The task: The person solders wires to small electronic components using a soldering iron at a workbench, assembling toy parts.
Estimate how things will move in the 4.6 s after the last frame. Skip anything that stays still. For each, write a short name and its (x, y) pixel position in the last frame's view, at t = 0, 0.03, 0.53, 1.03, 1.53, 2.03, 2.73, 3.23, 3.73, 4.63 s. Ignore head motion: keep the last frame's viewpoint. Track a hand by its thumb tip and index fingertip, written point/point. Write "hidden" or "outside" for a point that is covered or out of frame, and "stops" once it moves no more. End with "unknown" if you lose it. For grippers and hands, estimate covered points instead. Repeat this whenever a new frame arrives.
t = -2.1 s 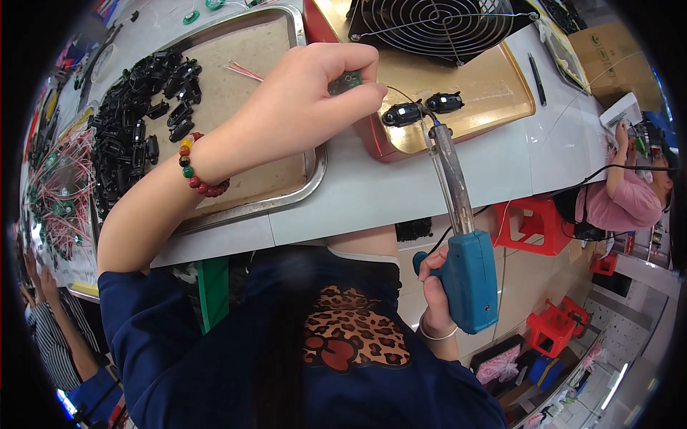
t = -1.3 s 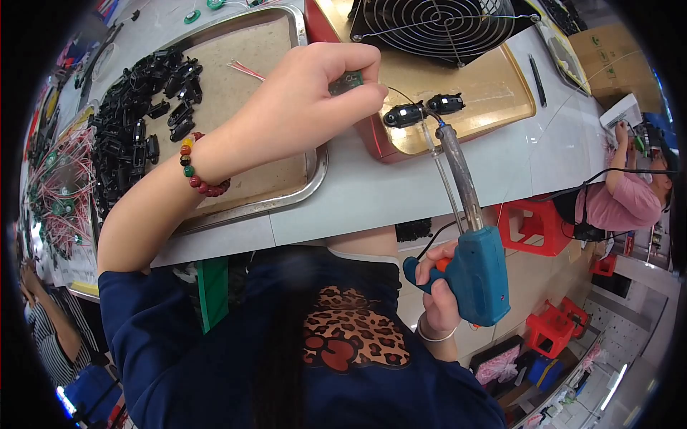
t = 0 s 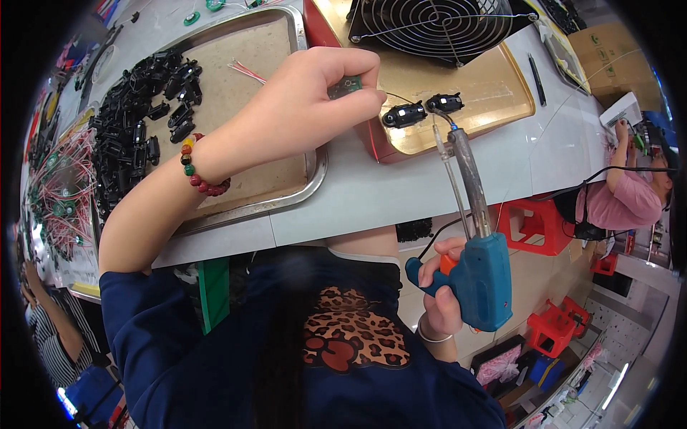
teal soldering gun: (484, 247) (486, 247) (491, 248) (490, 249) (498, 250) (500, 241) (503, 238) stops
green circuit board with wires: (347, 85) (347, 85) (345, 86) (342, 86) (350, 71) (357, 57) (366, 51) (360, 64) (360, 57) (357, 57)
left hand: (375, 99)/(347, 104) (376, 100)/(348, 105) (376, 102)/(347, 107) (376, 102)/(346, 108) (361, 98)/(401, 76) (330, 94)/(363, 79) (334, 78)/(368, 66) (344, 102)/(373, 91) (332, 94)/(370, 85) (327, 94)/(354, 82)
right hand: (441, 287)/(449, 244) (442, 287)/(451, 245) (447, 288)/(457, 244) (446, 287)/(457, 243) (456, 289)/(467, 244) (458, 284)/(468, 238) (462, 281)/(473, 236) (458, 281)/(466, 236) (459, 278)/(467, 236) (463, 278)/(471, 235)

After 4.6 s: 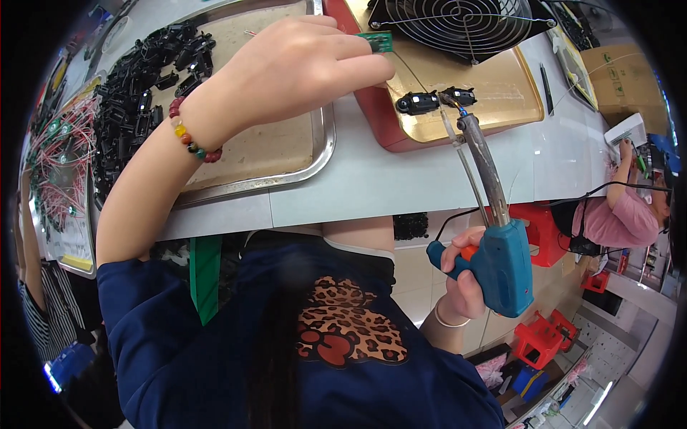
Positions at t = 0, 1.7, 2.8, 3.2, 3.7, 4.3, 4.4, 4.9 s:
teal soldering gun: (505, 234) (484, 237) (502, 245) (505, 245) (513, 244) (515, 234) (516, 237) (514, 250)
small black plastic housing: (418, 103) (418, 103) (418, 103) (418, 103) (407, 85) hidden hidden hidden
green circuit board with wires: (376, 42) hidden (375, 44) (381, 34) (394, 14) hidden hidden hidden
left hand: (342, 76)/(371, 66) (383, 93)/(384, 84) (380, 94)/(383, 83) (386, 95)/(384, 76) (414, 22)/outside unknown
right hand: (464, 274)/(474, 232) (446, 271)/(453, 253) (456, 281)/(475, 232) (458, 282)/(477, 235) (471, 281)/(490, 234) (477, 269)/(493, 228) (477, 271)/(493, 230) (474, 283)/(493, 241)

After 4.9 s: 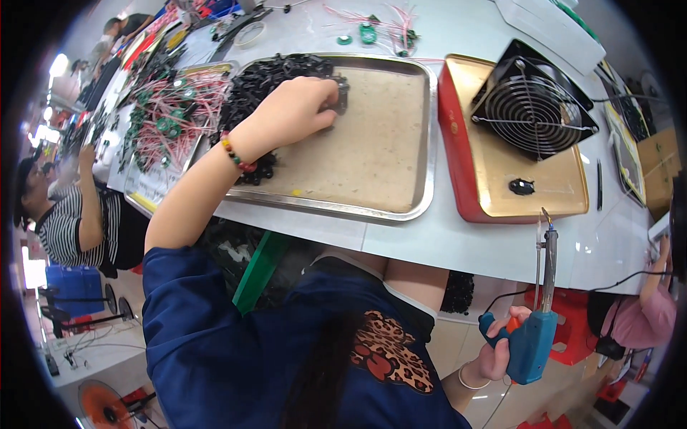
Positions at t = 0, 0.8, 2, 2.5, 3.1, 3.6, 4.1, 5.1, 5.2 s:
teal soldering gun: (541, 321) (534, 324) (529, 318) (530, 325) (526, 323) (528, 323) (528, 324) (523, 316) (522, 317)
green circuit board with wires: hidden hidden (396, 104) (394, 70) outside outside outside outside outside
left hand: (333, 114)/(329, 99) (346, 40)/(341, 32) (372, 121)/(359, 118) (405, 82)/(397, 70) outside (389, 6)/(387, 8) outside outside outside
right hand: (502, 343)/(526, 311) (499, 344)/(520, 316) (497, 337)/(510, 311) (499, 342)/(513, 319) (497, 340)/(511, 316) (499, 340)/(513, 316) (498, 340)/(513, 318) (497, 334)/(499, 322) (497, 335)/(497, 325)

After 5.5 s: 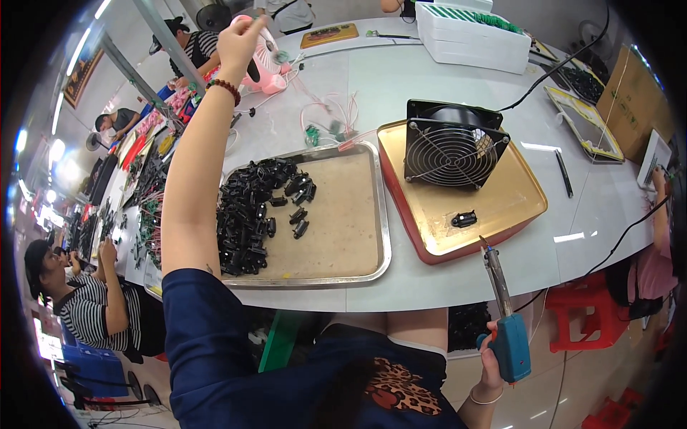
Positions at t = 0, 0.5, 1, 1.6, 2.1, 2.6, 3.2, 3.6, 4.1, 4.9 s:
teal soldering gun: (510, 322) (515, 317) (531, 296) (531, 301) (529, 296) (541, 306) (552, 314) (536, 307) (544, 318) (548, 319)
green circuit board with wires: (261, 15) (322, 74) (363, 146) stops
white tray of wired circuit boards: (150, 230) (150, 230) (177, 242) (178, 251) (152, 228) (151, 118) hidden hidden hidden hidden
blue plastic tray: outside outside outside outside outside outside (190, 196) (188, 232) (182, 219) (182, 219)
left hand: (272, 25)/(265, 31) (329, 83)/(322, 82) (173, 294)/(174, 298) (175, 305)/(174, 295) (146, 289)/(146, 275) (124, 186)/(125, 175) (178, 237)/(170, 222) (202, 281)/(199, 285) (302, 130)/(299, 119) (329, 126)/(333, 116)
right hand: (488, 349)/(491, 337) (488, 344)/(496, 323) (507, 332)/(512, 299) (504, 337)/(512, 304) (504, 332)/(511, 301) (512, 341)/(522, 311) (523, 344)/(532, 317) (507, 340)/(519, 308) (512, 348)/(527, 314) (518, 345)/(530, 319)

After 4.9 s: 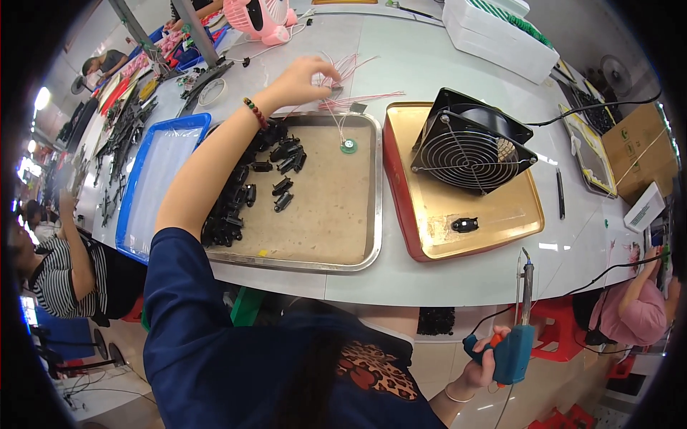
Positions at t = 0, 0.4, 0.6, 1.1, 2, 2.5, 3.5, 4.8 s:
teal soldering gun: (521, 334) (520, 332) (519, 332) (514, 333) (512, 345) (511, 342) hidden (511, 339)
green circuit board with wires: (359, 107) (361, 80) (339, 47) (265, 14) (252, 20) (249, 22) (222, 76) (243, 102)
left hand: (327, 90)/(334, 80) (352, 89)/(351, 88) (332, 60)/(329, 62) (263, 6)/(268, 15) outside (245, 21)/(243, 22) (218, 81)/(214, 86) (234, 99)/(229, 106)

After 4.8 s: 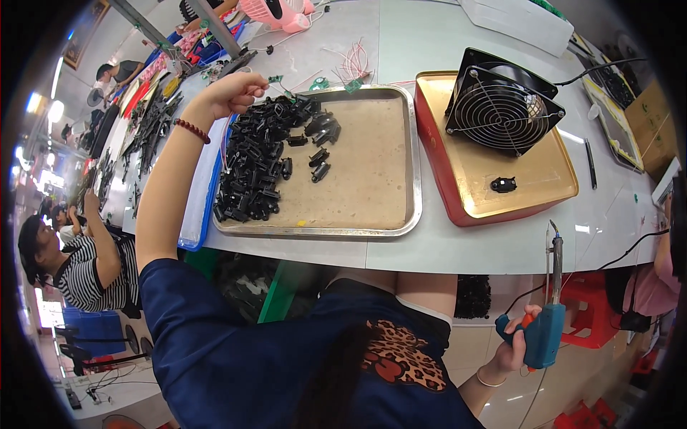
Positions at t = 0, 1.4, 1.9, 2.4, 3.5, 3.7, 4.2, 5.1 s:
green circuit board with wires: (275, 79) (300, 93) (301, 97) (295, 104) (302, 102) (303, 123) (300, 127) (325, 156)
left hand: (264, 81)/(259, 87) (295, 93)/(297, 91) (290, 120)/(293, 113) (286, 107)/(282, 104) (294, 99)/(287, 102) (302, 112)/(298, 112) (305, 110)/(304, 117) (342, 171)/(336, 157)

